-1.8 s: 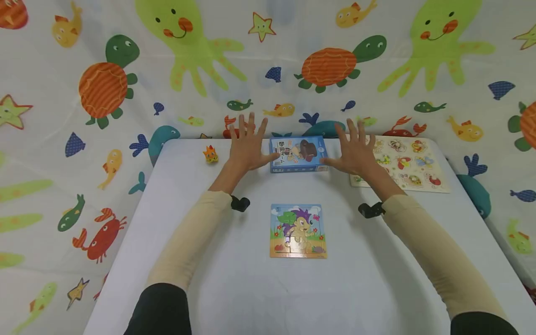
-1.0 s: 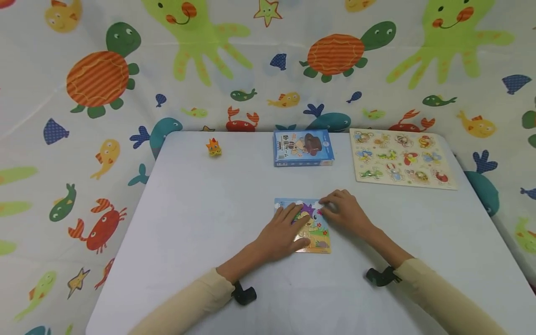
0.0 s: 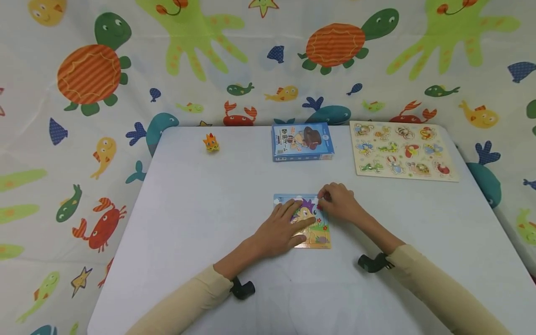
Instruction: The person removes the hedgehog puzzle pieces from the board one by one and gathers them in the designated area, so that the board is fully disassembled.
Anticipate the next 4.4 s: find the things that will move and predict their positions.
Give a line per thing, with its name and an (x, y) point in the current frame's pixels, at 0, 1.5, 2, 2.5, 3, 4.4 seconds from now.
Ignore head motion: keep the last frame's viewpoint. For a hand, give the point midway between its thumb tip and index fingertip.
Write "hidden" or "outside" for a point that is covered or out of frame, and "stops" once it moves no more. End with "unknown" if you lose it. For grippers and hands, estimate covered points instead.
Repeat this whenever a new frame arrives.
right hand: (316, 201) (311, 196) (311, 198) (321, 194) (318, 189) (312, 198)

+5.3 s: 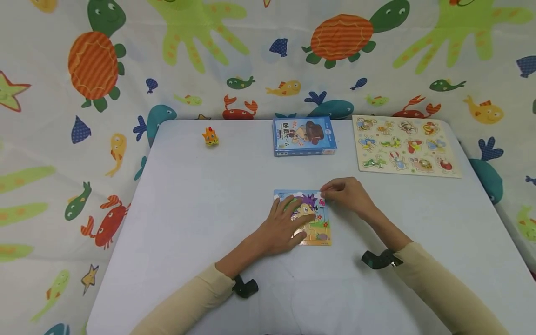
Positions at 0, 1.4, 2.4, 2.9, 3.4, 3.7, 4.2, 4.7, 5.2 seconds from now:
jigsaw corner piece with pink butterfly: (318, 199) (370, 198) stops
jigsaw piece with purple spikes and green leaves: (303, 199) (303, 199) (302, 201) (301, 200) (303, 198) (336, 191) (349, 195) stops
right hand: (319, 193) (370, 192) (307, 203) (308, 204) (311, 197) (342, 189) (357, 197) stops

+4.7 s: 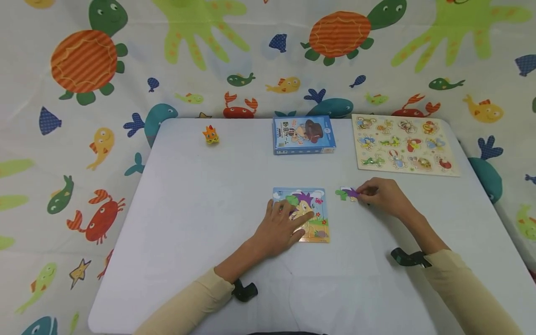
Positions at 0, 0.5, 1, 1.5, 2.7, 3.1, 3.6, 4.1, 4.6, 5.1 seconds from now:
jigsaw corner piece with green tree and sky: (284, 197) (284, 197) (284, 197) (282, 198) (288, 194) (326, 188) (326, 193) (325, 192) (324, 190) (322, 188)
jigsaw piece with hedgehog nose and red flowers: (317, 214) (317, 214) (317, 214) (317, 214) (317, 214) (317, 214) (317, 214) (317, 214) (317, 214) (296, 210)
left hand: (305, 223) (305, 223) (303, 224) (303, 225) (302, 224) (295, 224) (291, 224) stops
right hand: (356, 197) (355, 192) (291, 193) (285, 196) (292, 187) (328, 183) (329, 189) (329, 189) (307, 201) (302, 210)

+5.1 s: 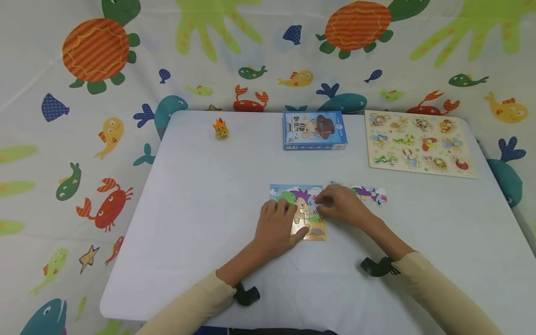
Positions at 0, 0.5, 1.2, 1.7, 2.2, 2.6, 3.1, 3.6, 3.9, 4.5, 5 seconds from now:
jigsaw piece with hedgehog nose and red flowers: (313, 211) (312, 210) (310, 207) (352, 203) (377, 214) stops
jigsaw piece with beige hedgehog body: (300, 211) (300, 211) (300, 211) (300, 211) (300, 211) (300, 211) (300, 211) (296, 211) (296, 209) (296, 209) (312, 198)
right hand: (312, 207) (314, 206) (317, 208) (360, 200) (386, 210) (385, 210) (362, 203) (298, 207) (298, 207) (298, 205) (318, 195)

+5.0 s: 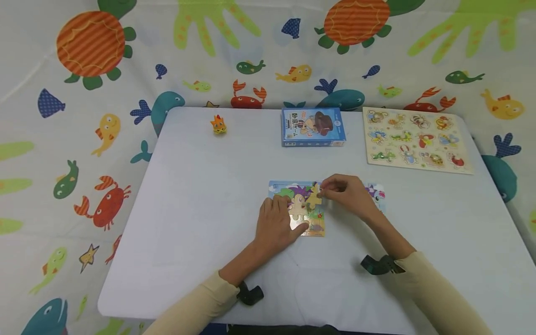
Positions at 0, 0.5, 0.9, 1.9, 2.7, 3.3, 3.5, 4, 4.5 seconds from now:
jigsaw piece with beige hedgehog body: (313, 195) (358, 206) (357, 206) (356, 208) (361, 207) stops
jigsaw piece with purple spikes and flowers: hidden hidden hidden hidden (280, 206) (281, 206) (281, 205) (323, 197) (336, 203)
left hand: (294, 214) (294, 214) (294, 214) (296, 220) (295, 225) stops
right hand: (318, 192) (362, 202) (362, 205) (349, 196) (279, 204) (280, 202) (281, 200) (326, 191) (337, 199)

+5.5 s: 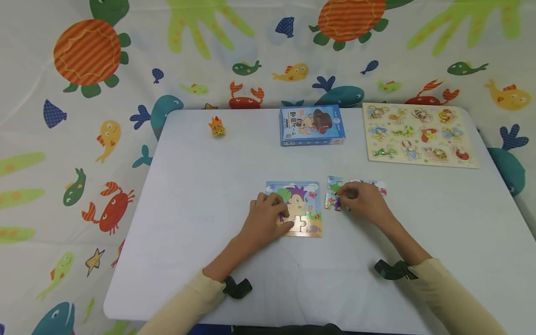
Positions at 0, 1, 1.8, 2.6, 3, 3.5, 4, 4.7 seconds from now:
jigsaw corner piece with sand and grey rock: (312, 226) (312, 226) (309, 225) (310, 221) (360, 224) (380, 232) stops
right hand: (336, 198) (335, 200) (303, 215) (310, 212) (363, 216) (377, 223) (377, 224) (354, 210)

